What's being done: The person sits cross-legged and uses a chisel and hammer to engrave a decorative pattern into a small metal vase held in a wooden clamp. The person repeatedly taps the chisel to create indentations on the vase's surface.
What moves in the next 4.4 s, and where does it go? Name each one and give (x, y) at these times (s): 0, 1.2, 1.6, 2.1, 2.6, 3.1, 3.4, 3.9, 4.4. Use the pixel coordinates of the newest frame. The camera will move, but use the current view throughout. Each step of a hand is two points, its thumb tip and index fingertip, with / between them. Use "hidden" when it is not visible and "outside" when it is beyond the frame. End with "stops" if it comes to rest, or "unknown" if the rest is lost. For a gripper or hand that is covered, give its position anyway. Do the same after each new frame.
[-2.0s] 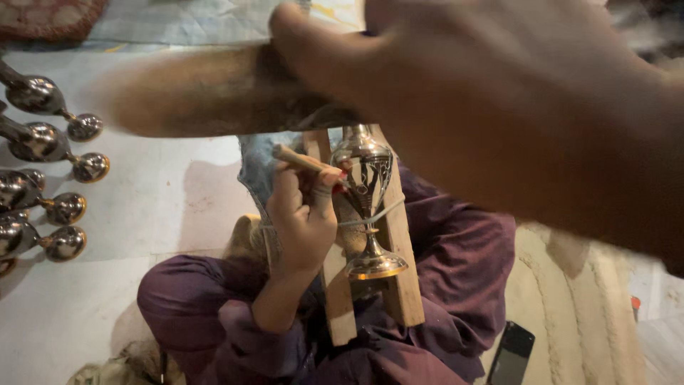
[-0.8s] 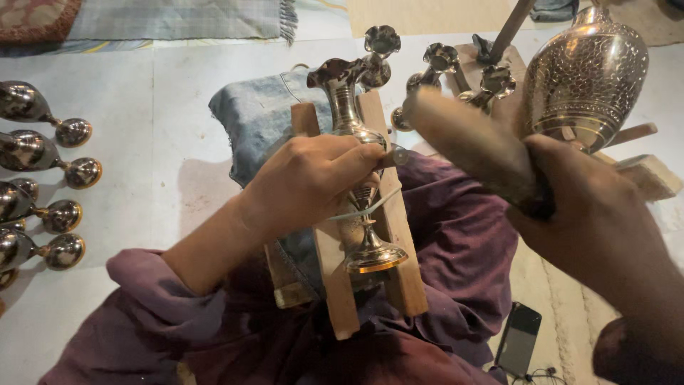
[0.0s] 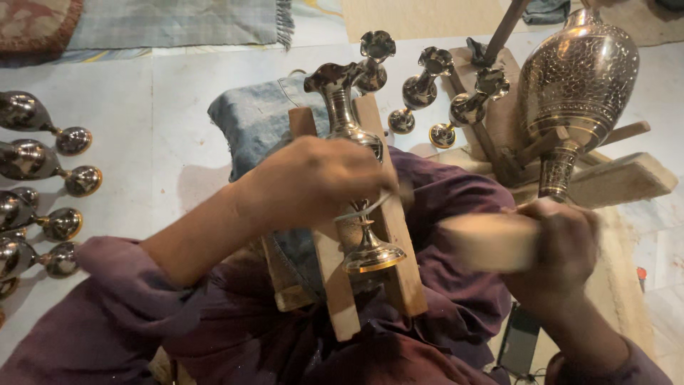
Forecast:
wooden mallet stick: (513, 242) (531, 98) (482, 72) (402, 84) (510, 93) (553, 168) (575, 172) (399, 104) (298, 142)
small metal chisel: (390, 187) (384, 134) (313, 156) (333, 157) (382, 138) (418, 166) (385, 131) (309, 173) hidden
left hand: (375, 204)/(393, 184) (370, 151)/(369, 139) (342, 157)/(326, 158) (358, 161)/(344, 164) (392, 151)/(377, 137) (382, 165)/(413, 167) (378, 145)/(405, 125) (335, 167)/(324, 171) (304, 182)/(289, 186)
right hand: (500, 233)/(537, 201) (510, 141)/(544, 76) (509, 93)/(520, 53) (451, 72)/(438, 39) (530, 116)/(551, 76) (511, 172)/(532, 166) (499, 176)/(517, 176) (431, 94)/(432, 58) (371, 148)/(345, 69)

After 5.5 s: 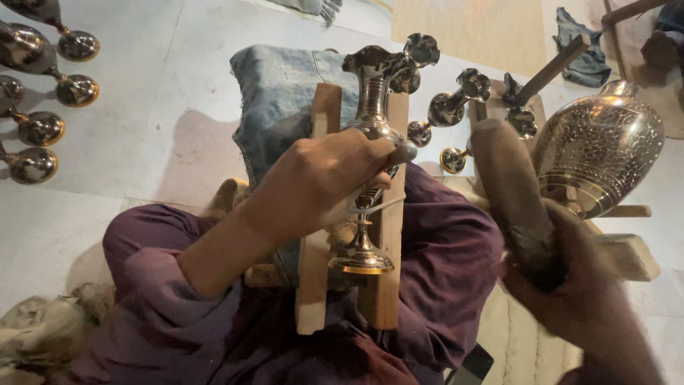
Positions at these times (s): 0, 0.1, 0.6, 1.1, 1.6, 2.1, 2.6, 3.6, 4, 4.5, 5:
wooden mallet stick: (519, 209) (525, 202) (542, 164) (560, 184) (362, 84) (399, 104) (555, 158) (543, 151) (490, 120) (448, 92) (517, 102)
small metal chisel: (393, 157) (396, 160) (370, 153) (352, 161) (306, 168) (347, 162) (392, 155) (411, 144) (355, 144) (323, 155) (360, 143)
left hand: (392, 178)/(403, 142) (393, 182)/(405, 145) (375, 179)/(377, 151) (374, 175)/(369, 160) (339, 172)/(316, 169) (350, 173)/(335, 170) (388, 173)/(389, 148) (384, 156)/(403, 143) (365, 155)/(364, 133) (352, 161)/(335, 163) (372, 160)/(364, 156)
right hand: (506, 271)/(538, 204) (538, 256)/(559, 189) (574, 179)/(555, 141) (552, 198)/(575, 155) (499, 115)/(494, 62) (510, 120)/(510, 76) (559, 176)/(587, 135) (531, 167)/(545, 148) (518, 139)/(550, 98) (510, 104)/(525, 72) (534, 136)/(561, 87)

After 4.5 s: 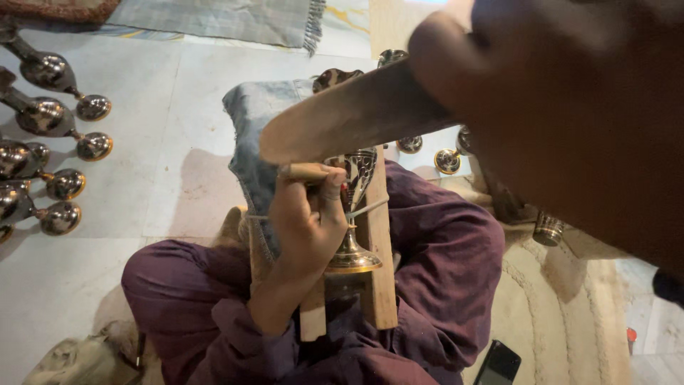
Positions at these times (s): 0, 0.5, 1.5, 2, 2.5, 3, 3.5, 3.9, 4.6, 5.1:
wooden mallet stick: (406, 98) (476, 97) (512, 162) (557, 133) (486, 87) (422, 89) (457, 85) (506, 126) (564, 127) (503, 103)
small metal chisel: (312, 172) (344, 156) (393, 137) (408, 149) (352, 136) (317, 175) (334, 155) (388, 150) (412, 153) (365, 140)
left hand: (340, 174)/(325, 178) (357, 170)/(349, 168) (384, 164)/(393, 140) (377, 166)/(390, 150) (363, 158)/(354, 141) (343, 171)/(327, 171) (355, 166)/(343, 168) (382, 167)/(381, 145) (392, 172)/(400, 151) (363, 160)/(362, 134)
right hand: (465, 100)/(469, 70) (499, 126)/(511, 78) (495, 180)/(523, 174) (501, 151)/(529, 143) (511, 117)/(515, 69) (459, 103)/(467, 62) (503, 108)/(511, 63) (538, 145)/(549, 124) (502, 156)/(517, 153) (514, 119)/(523, 97)

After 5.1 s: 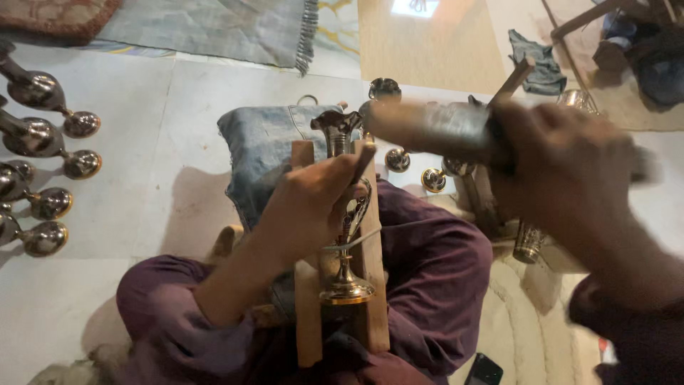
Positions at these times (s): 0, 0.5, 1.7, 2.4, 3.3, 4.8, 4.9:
wooden mallet stick: (486, 135) (427, 135) (491, 152) (481, 214) (492, 286) (413, 124) (419, 114)
small metal chisel: (359, 169) (317, 207) (326, 170) (394, 185) (408, 211) (313, 175) (312, 182)
left hand: (357, 187)/(356, 164) (336, 206)/(322, 201) (347, 172)/(337, 169) (374, 202)/(378, 185) (363, 207)/(391, 205) (339, 187)/(326, 185) (335, 193)/(322, 190)
right hand: (497, 151)/(505, 131) (419, 136)/(417, 107) (496, 180)/(505, 128) (474, 254)/(491, 193) (457, 287)/(494, 265) (433, 143)/(375, 81) (419, 140)/(362, 86)

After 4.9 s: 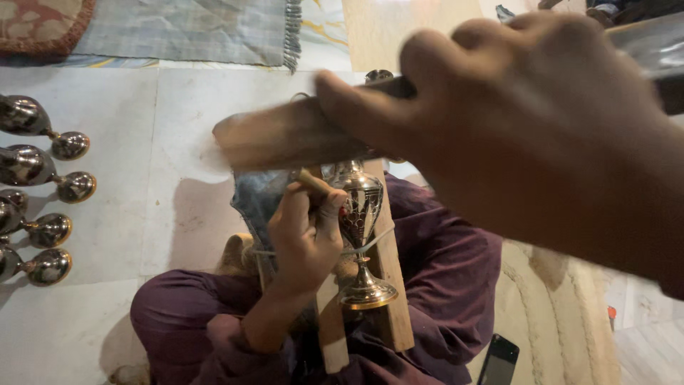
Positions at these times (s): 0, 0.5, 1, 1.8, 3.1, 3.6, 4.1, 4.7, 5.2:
wooden mallet stick: (427, 109) (517, 114) (558, 250) (510, 190) (408, 235) (419, 273) (430, 227) (470, 173) (450, 213)
small metal chisel: (318, 185) (372, 179) (394, 217) (386, 195) (313, 111) (330, 94) (385, 146) (391, 157) (403, 190)
left hand: (343, 194)/(329, 192) (373, 194)/(380, 166) (359, 212)/(392, 213) (369, 199)/(383, 189) (317, 121)/(315, 113) (337, 116)/(323, 102) (381, 182)/(366, 157) (370, 182)/(376, 168) (368, 192)/(394, 191)
right hand: (429, 136)/(366, 85) (506, 179)/(528, 90) (502, 237)/(535, 212) (510, 202)/(536, 159) (406, 284)/(394, 222) (408, 293)/(408, 249) (433, 262)/(437, 223) (485, 204)/(495, 153) (446, 243)/(468, 204)

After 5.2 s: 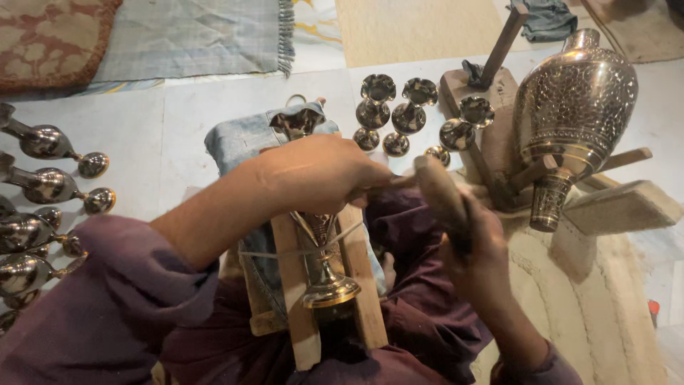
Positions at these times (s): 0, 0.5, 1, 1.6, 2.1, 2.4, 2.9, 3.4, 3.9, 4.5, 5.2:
wooden mallet stick: (449, 205) (465, 179) (457, 128) (433, 108) (469, 200) (500, 183) (506, 130) (355, 91) (422, 116) (501, 175) (358, 117)
small metal chisel: (387, 185) (383, 167) (336, 153) (323, 165) (387, 193) (356, 154) (364, 159) (300, 171) (323, 171) (331, 160) (294, 181)
left hand: (351, 190)/(379, 187) (352, 188)/(364, 170) (341, 170)/(339, 144) (332, 185)/(322, 162) (345, 196)/(369, 194) (342, 184)/(354, 164) (341, 180)/(350, 166) (319, 182)/(303, 174) (333, 180)/(326, 167) (338, 187)/(341, 158) (317, 187)/(304, 186)
right hand: (447, 238)/(465, 196) (469, 209)/(477, 158) (472, 156)/(460, 97) (475, 133)/(441, 70) (476, 215)/(490, 188) (466, 216)/(503, 177) (479, 164)/(506, 103) (410, 108)/(347, 58) (485, 135)/(443, 76) (486, 202)/(513, 146) (405, 128)/(350, 73)

